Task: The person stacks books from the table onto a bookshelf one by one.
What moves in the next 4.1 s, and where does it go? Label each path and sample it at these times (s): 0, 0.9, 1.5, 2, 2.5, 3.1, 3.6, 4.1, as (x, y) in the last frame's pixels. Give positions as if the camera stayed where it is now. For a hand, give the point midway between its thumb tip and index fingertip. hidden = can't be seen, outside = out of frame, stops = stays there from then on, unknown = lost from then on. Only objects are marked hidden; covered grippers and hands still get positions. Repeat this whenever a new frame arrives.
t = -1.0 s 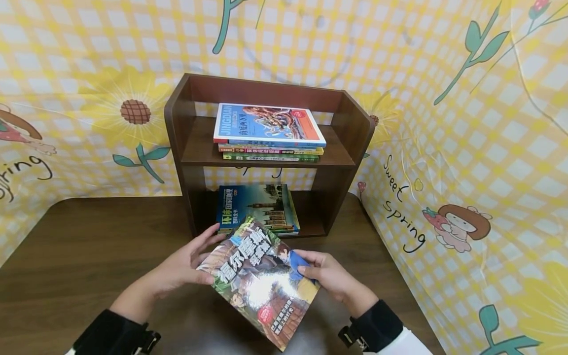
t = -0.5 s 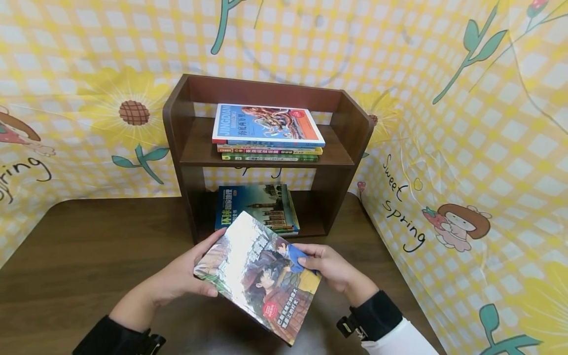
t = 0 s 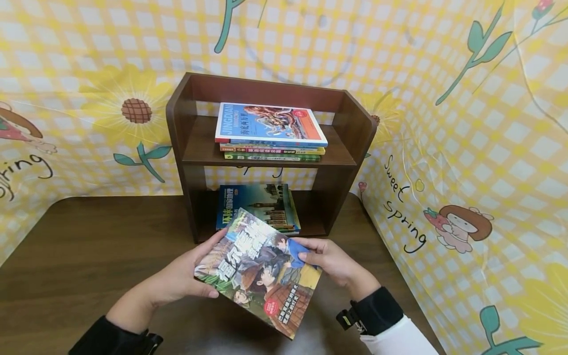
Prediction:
illustrated Sherlock Holmes book: (259, 270) (246, 216) (243, 205) (252, 191) (259, 159) (261, 144) (263, 137) (263, 130)
left hand: (217, 255) (196, 225) (192, 218) (198, 203) (207, 166) unknown
right hand: (286, 246) (288, 225) (281, 221) (291, 205) (296, 173) (293, 154) (292, 146) (290, 137)

